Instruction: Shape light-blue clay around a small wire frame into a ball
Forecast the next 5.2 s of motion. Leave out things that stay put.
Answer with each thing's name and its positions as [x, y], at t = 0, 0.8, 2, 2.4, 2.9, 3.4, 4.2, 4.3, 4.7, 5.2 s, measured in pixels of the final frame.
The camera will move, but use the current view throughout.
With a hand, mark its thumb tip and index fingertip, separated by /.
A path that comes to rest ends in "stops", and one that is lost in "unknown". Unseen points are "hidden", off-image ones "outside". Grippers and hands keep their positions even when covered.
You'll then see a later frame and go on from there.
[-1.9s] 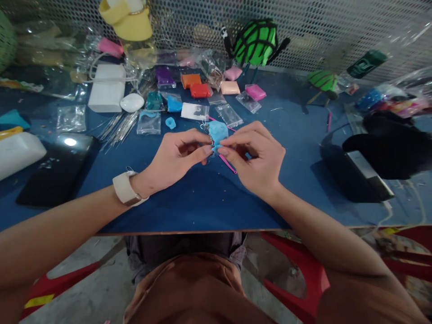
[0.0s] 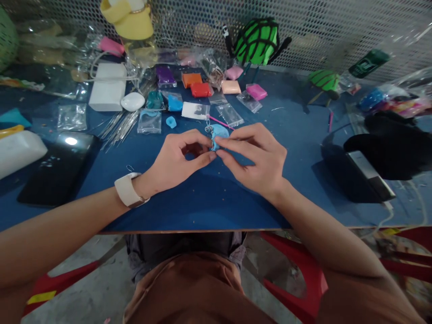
light-blue clay on wire frame: [219, 138] [220, 141] [220, 137] [217, 136] [217, 133] [218, 132] [218, 128] [222, 134] stops
left hand: [227, 161]/[216, 156] [222, 154]/[215, 155] [226, 155]/[213, 158] [217, 144]/[210, 151] [223, 151]/[209, 152] [223, 146]/[211, 153] [213, 136]/[209, 149] [214, 139]/[211, 151] [212, 133]/[199, 156] [215, 142]/[199, 158]
right hand: [219, 149]/[213, 144] [220, 150]/[217, 140] [215, 152]/[211, 142] [214, 154]/[214, 135] [215, 151]/[211, 137] [211, 154]/[211, 138] [231, 135]/[231, 106] [232, 131]/[224, 108] [231, 138]/[227, 116] [231, 139]/[228, 117]

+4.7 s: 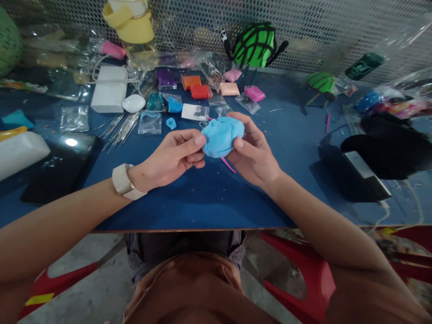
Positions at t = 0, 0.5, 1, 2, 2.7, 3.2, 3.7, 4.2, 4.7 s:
left hand: [211, 133]/[198, 156] [213, 142]/[198, 158] [218, 150]/[202, 154] [222, 164]/[207, 155] [221, 167]/[207, 159] [212, 147]/[209, 122] [213, 148]/[210, 127] [213, 151]/[210, 130] [212, 139]/[204, 145]
right hand: [229, 138]/[226, 117] [230, 140]/[226, 118] [228, 137]/[225, 120] [227, 134]/[219, 124] [228, 137]/[219, 127] [234, 129]/[233, 119] [234, 130]/[230, 121] stops

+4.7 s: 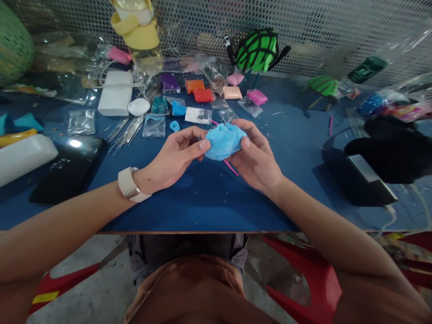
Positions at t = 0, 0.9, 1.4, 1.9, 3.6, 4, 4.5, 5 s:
light-blue clay on wire frame: [225, 141] [217, 147] [216, 148] [217, 146] [214, 161] [219, 162] [218, 165] [222, 162]
left hand: [216, 142]/[208, 147] [219, 153]/[219, 160] [220, 153]/[217, 162] [215, 144]/[221, 161] [196, 135]/[192, 149] [211, 140]/[207, 163] [215, 152]/[215, 154] [222, 161]/[206, 165]
right hand: [238, 135]/[231, 126] [232, 134]/[226, 133] [231, 134]/[225, 135] [234, 132]/[226, 133] [259, 177]/[244, 152] [250, 163]/[235, 147] [224, 172]/[223, 154] [221, 161]/[225, 148]

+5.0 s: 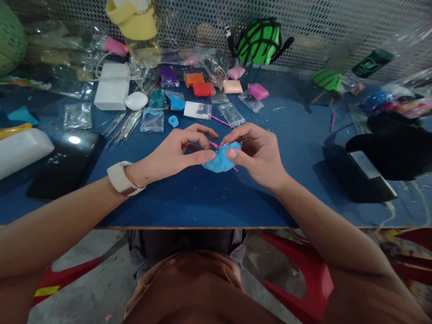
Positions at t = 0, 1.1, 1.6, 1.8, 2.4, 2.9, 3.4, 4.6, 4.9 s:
light-blue clay on wire frame: [221, 157] [228, 151] [226, 152] [224, 151] [220, 154] [221, 153] [220, 154] [227, 144] [227, 142]
left hand: [221, 156]/[205, 161] [221, 162]/[216, 161] [224, 159]/[220, 159] [226, 163]/[220, 159] [222, 167]/[215, 162] [221, 168]/[222, 159] [214, 147]/[216, 151] [203, 149]/[206, 154] [208, 146]/[205, 149]
right hand: [220, 156]/[224, 143] [217, 170]/[221, 152] [216, 164]/[221, 146] [215, 163]/[221, 148] [215, 160]/[218, 145] [215, 161]/[219, 146] [214, 165]/[217, 147] [217, 171]/[221, 165] [219, 167]/[219, 166]

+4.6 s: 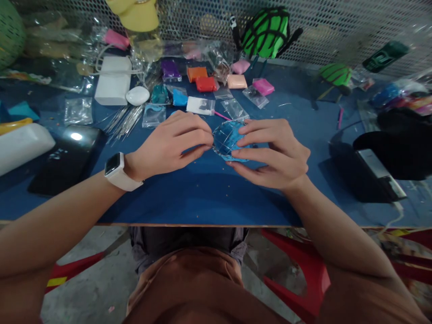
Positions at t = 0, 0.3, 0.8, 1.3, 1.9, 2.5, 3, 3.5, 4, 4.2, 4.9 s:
left hand: [207, 146]/[210, 150] [212, 143]/[209, 145] [208, 141]/[212, 144] [214, 142]/[214, 141] [211, 149]/[214, 148] [218, 150]/[216, 153] [233, 148]/[215, 154] [237, 157]/[217, 156] [232, 161]/[217, 155] [230, 162]/[216, 156] [226, 155]/[222, 154]
right hand: [221, 169]/[225, 162] [223, 164]/[223, 163] [227, 158]/[223, 163] [227, 157]/[225, 162] [225, 154]/[227, 153] [224, 159]/[228, 138] [215, 159]/[225, 131] [217, 159]/[224, 134] [221, 153]/[224, 134] [219, 154]/[224, 135] [216, 157]/[223, 134]

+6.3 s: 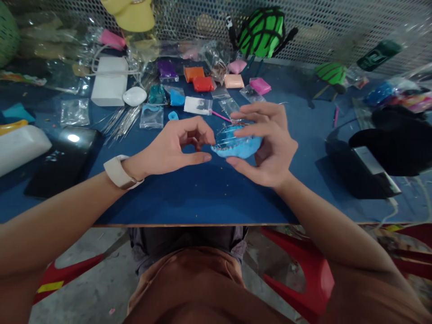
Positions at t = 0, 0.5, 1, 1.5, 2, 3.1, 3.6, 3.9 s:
light-blue clay on wire frame: [236, 141] [244, 147] [243, 147] [244, 146] [243, 139] [236, 143] [233, 145] [231, 146]
left hand: [219, 159]/[211, 148] [215, 156]/[218, 159] [210, 155]/[213, 156] [208, 150]/[217, 158] [213, 156]/[219, 161] [211, 152]/[215, 154] [209, 152]/[214, 156] [211, 156]/[215, 157]
right hand: [223, 166]/[230, 140] [222, 173]/[232, 165] [222, 168]/[232, 159] [225, 168]/[227, 162] [223, 166]/[228, 155] [221, 163]/[223, 156] [220, 163]/[224, 151] [220, 164]/[223, 142]

